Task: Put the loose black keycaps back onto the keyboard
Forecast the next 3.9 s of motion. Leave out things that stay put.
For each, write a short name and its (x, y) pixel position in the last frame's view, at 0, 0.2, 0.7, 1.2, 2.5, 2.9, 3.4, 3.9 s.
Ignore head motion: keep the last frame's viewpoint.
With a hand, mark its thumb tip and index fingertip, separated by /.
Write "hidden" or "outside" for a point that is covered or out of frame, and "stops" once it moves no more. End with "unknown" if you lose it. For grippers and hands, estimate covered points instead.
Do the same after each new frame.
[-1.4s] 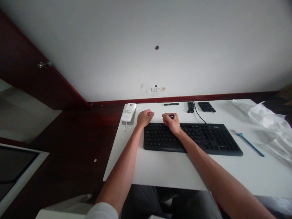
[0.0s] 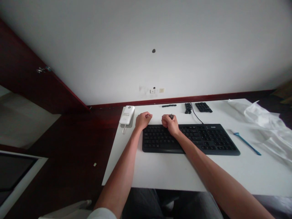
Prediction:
black keycap: (163, 106) (163, 106) (163, 106) (163, 106) (170, 115) (169, 114) (169, 124) (168, 126)
black keycap: (166, 106) (166, 106) (166, 106) (166, 106) (172, 114) (172, 114) (172, 116) (172, 116)
right hand: (162, 116)/(169, 122) (165, 114)/(172, 121) (171, 104)/(169, 99) (166, 107)/(164, 103) (171, 117)/(170, 115) (170, 115)/(168, 114) (171, 125)/(169, 125) (170, 126)/(168, 126)

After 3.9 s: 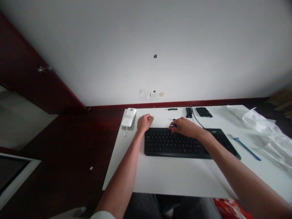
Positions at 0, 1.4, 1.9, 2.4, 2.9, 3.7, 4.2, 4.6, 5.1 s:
right hand: (172, 130)/(170, 130) (171, 116)/(178, 123) (167, 119)/(174, 126) (166, 120)/(174, 127) (167, 121)/(173, 127) (167, 120)/(174, 126) (174, 118)/(178, 127) (172, 112)/(172, 114) (173, 112)/(173, 111)

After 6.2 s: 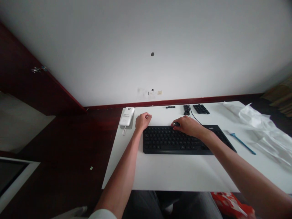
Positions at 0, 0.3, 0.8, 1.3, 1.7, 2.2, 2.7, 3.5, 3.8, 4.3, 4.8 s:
right hand: (175, 127)/(172, 126) (174, 128)/(172, 127) (175, 128)/(173, 126) (175, 109)/(182, 118) (168, 116)/(176, 122) (168, 117)/(175, 124) (167, 119)/(173, 126) (166, 118)/(173, 125) (168, 115)/(172, 124) (171, 107)/(169, 105) (168, 109)/(166, 108)

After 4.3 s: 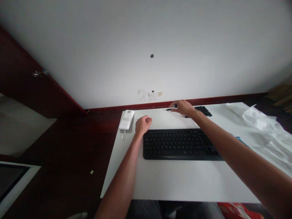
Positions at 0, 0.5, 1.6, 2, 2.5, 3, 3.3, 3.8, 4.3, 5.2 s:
black keycap: (167, 110) (167, 111) (173, 120) (177, 130) stops
black keycap: (170, 109) (169, 109) (176, 120) stops
right hand: (171, 110)/(170, 107) (168, 111)/(167, 110) (175, 121)/(172, 121) (179, 131)/(176, 130) (179, 131)/(176, 131) (179, 132)/(176, 131) (177, 131)/(176, 130) (178, 115)/(186, 123) (173, 121)/(180, 129) (172, 122)/(180, 129)

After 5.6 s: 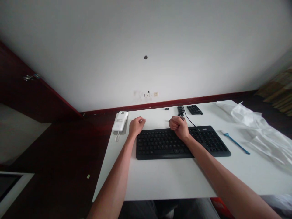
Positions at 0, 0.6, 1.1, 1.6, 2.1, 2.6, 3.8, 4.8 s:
black keycap: (169, 121) (169, 121) (169, 121) (169, 121) (170, 121) (179, 127) (174, 130) (173, 128)
right hand: (172, 118)/(180, 124) (168, 121)/(175, 128) (165, 123)/(172, 130) (175, 111)/(177, 117) (171, 121)/(170, 121) (179, 126)/(179, 126) (176, 131)/(173, 132) (174, 126)/(174, 128)

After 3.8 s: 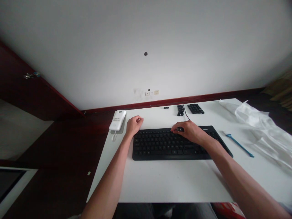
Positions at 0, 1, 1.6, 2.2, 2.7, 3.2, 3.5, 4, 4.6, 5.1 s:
right hand: (174, 131)/(171, 132) (171, 126)/(173, 127) (173, 132)/(170, 131) (173, 131)/(172, 131) (173, 130)/(170, 130) (174, 131)/(170, 131) (173, 131)/(171, 131) (178, 109)/(188, 120) (165, 119)/(175, 125) (165, 121)/(173, 128)

